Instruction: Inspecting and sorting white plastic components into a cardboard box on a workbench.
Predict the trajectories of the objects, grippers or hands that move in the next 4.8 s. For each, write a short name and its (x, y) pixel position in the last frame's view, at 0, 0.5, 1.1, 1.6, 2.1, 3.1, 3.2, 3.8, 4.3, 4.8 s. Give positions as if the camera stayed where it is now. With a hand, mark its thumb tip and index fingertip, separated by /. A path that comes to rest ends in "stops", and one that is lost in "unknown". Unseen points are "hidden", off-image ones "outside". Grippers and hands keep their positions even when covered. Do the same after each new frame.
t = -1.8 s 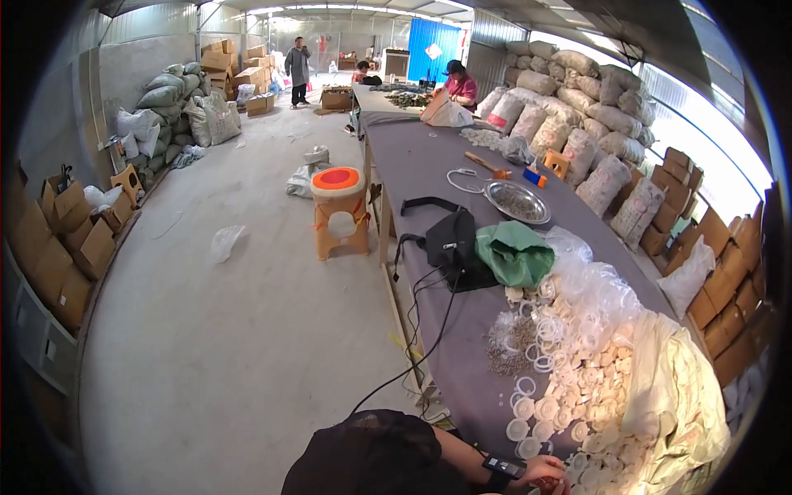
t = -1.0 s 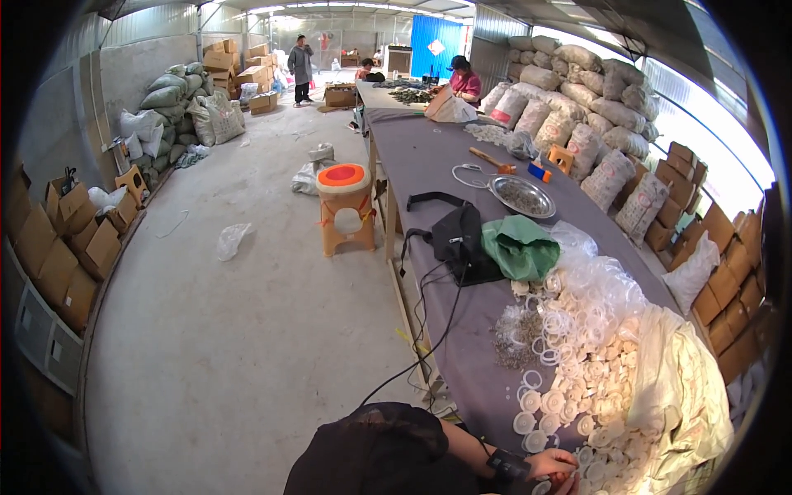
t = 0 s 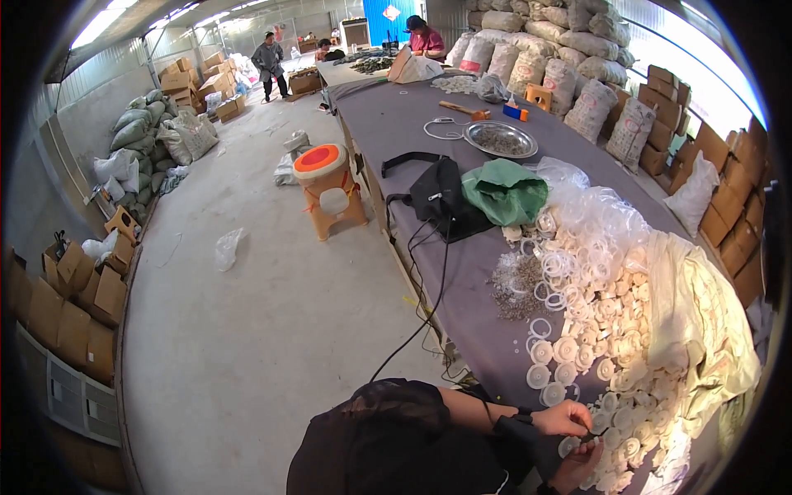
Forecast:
white plastic cap: hidden hidden hidden (609, 377) (607, 416) (595, 421) (595, 421) (588, 433) stops
left hand: (584, 434)/(589, 431) (583, 438)/(587, 440) (592, 425)/(599, 420) (605, 379)/(616, 369) (598, 415)/(609, 412) (582, 422)/(599, 415) (583, 422)/(600, 416) (578, 431)/(594, 426) (581, 429)/(602, 416) (575, 439)/(598, 430)
right hand: (590, 447)/(591, 437) (589, 443)/(590, 436) (585, 447)/(588, 441) (588, 451)/(594, 445) (595, 430)/(602, 418) (584, 432)/(590, 424) (584, 432)/(590, 425) (582, 438)/(593, 429) (579, 440)/(596, 436) (579, 442)/(587, 437)

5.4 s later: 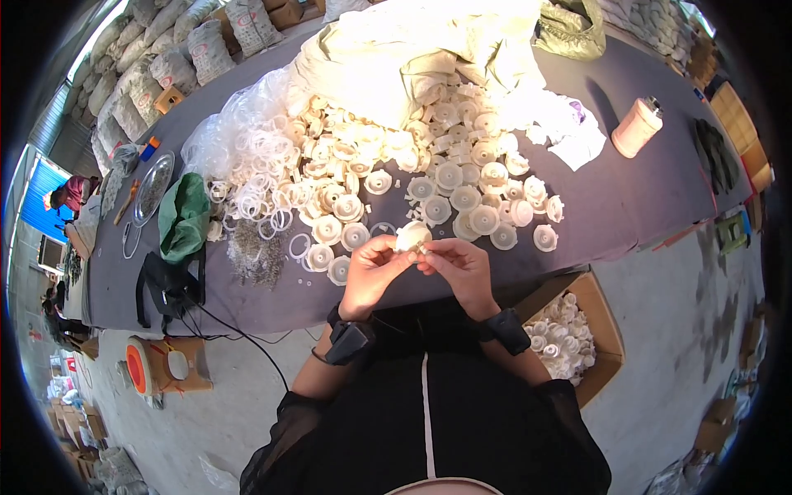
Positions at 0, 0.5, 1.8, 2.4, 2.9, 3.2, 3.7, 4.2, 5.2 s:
white plastic cap: (412, 238) (411, 240) (415, 243) (421, 244) (425, 257) (426, 259) (423, 260) (424, 265) (442, 249)
left hand: (411, 256)/(413, 245) (413, 259)/(409, 245) (413, 253)/(406, 231) (414, 264)/(417, 236) (417, 274)/(421, 244) (417, 272)/(419, 243) (416, 272)/(424, 254) (417, 274)/(418, 246) (295, 276)/(293, 273)
right hand: (431, 257)/(425, 245) (428, 258)/(424, 248) (432, 263)/(428, 251) (425, 263)/(426, 247) (428, 270)/(427, 244) (428, 267)/(427, 241) (426, 269)/(428, 242) (426, 271)/(428, 260) (446, 251)/(441, 242)

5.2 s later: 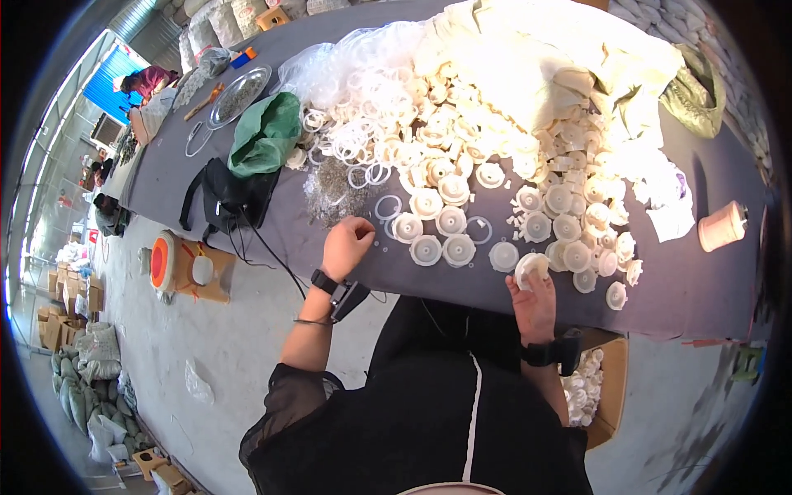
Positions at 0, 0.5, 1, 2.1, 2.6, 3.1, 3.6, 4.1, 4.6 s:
white plastic cap: (531, 269) (528, 276) (483, 304) (488, 320) (493, 320) (527, 269) hidden hidden hidden
left hand: (370, 236)/(369, 232) (382, 249)/(382, 246) (422, 260)/(424, 253) (478, 302)/(490, 301) (484, 334)/(490, 311) (462, 271)/(464, 260) (340, 173)/(342, 168) (273, 149)/(272, 150) (270, 147)/(267, 140)
right hand: (534, 273)/(532, 261) (529, 278)/(528, 265) (492, 304)/(499, 293) (493, 320)/(501, 309) (501, 318)/(508, 311) (530, 270)/(536, 261) (578, 271)/(588, 257) (555, 288)/(561, 285) (556, 286)/(560, 282)

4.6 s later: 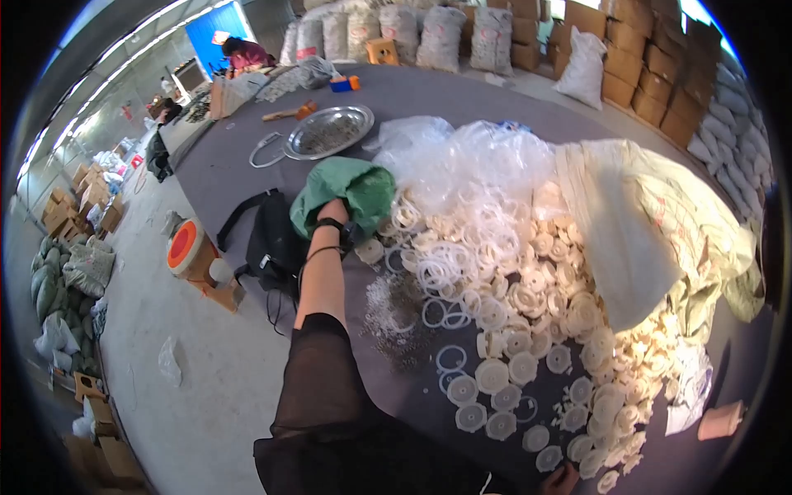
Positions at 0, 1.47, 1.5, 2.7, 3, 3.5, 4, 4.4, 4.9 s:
left hand: (343, 206)/(342, 196) (453, 192)/(443, 170) (451, 190)/(439, 168) (422, 158)/(421, 156) (429, 162)/(427, 161) (424, 160)/(422, 160) (439, 166)/(437, 167) (426, 162)/(423, 162) (403, 140)/(409, 147)
right hand: (565, 465)/(570, 461) (562, 469)/(565, 464) (562, 469)/(565, 464) (582, 429)/(586, 425) (582, 430)/(586, 426) (591, 389)/(594, 384) (591, 376)/(593, 372) (593, 372)/(595, 368) (590, 408)/(592, 405)

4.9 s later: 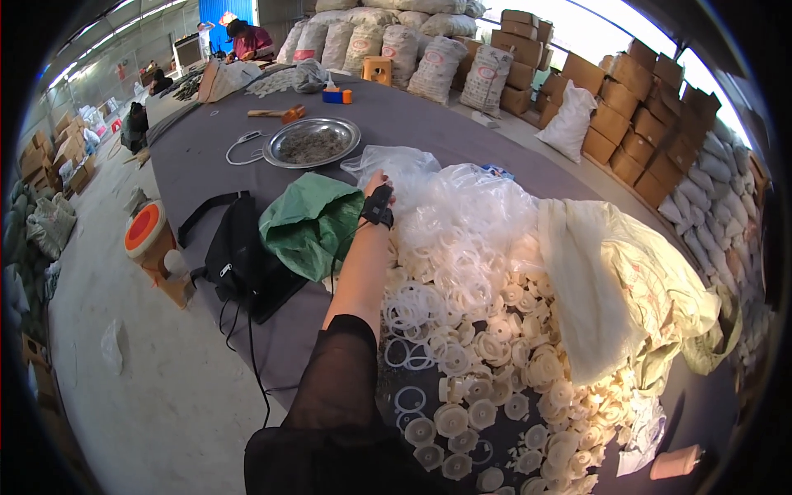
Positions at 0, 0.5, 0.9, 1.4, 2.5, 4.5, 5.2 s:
handful of small clear washers: (382, 186) (412, 252) (445, 434) (453, 460) (491, 454) (484, 450) (484, 450)
left hand: (381, 168)/(385, 177) (422, 217)/(415, 238) (464, 407)/(452, 426) (470, 437)/(463, 454) (479, 457)/(510, 448) (365, 343)/(368, 338) (409, 330)/(410, 323)
right hand: (543, 450)/(545, 447) outside outside (494, 451)/(495, 437) (488, 466)/(497, 453) (486, 467)/(488, 458) (481, 470)/(481, 461)

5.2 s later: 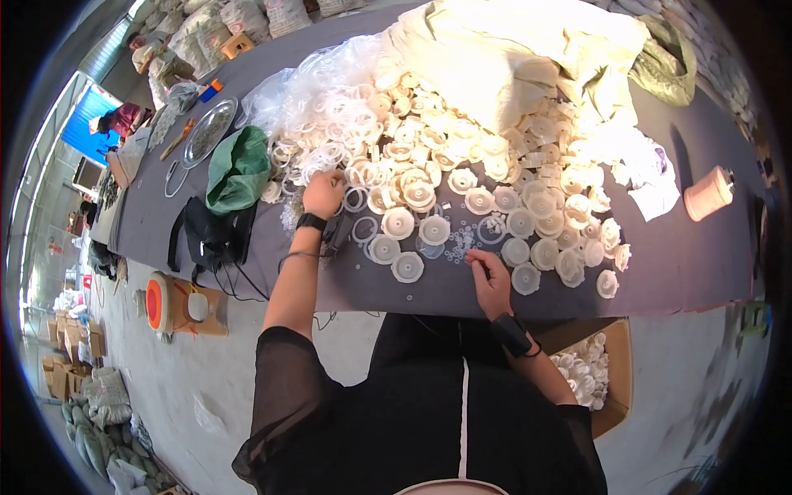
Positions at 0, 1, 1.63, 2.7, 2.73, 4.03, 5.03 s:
white plastic cap: (462, 181) (462, 181) (462, 181) (462, 181) (462, 181) (478, 244) (484, 283)
small metal spring: hidden (468, 258) (475, 261) (455, 269) (456, 268) hidden hidden
left hand: (341, 183)/(341, 179) (470, 263)/(474, 254) (357, 230)/(355, 221) (452, 277)/(459, 261) (454, 276)/(461, 260) (466, 253)/(469, 243) (473, 293)/(476, 279)
right hand: (476, 263)/(471, 254) (478, 259)/(475, 249) (474, 264)/(473, 256) (468, 276)/(462, 268) (469, 276)/(462, 268) (478, 265)/(476, 253) (481, 288)/(484, 273)

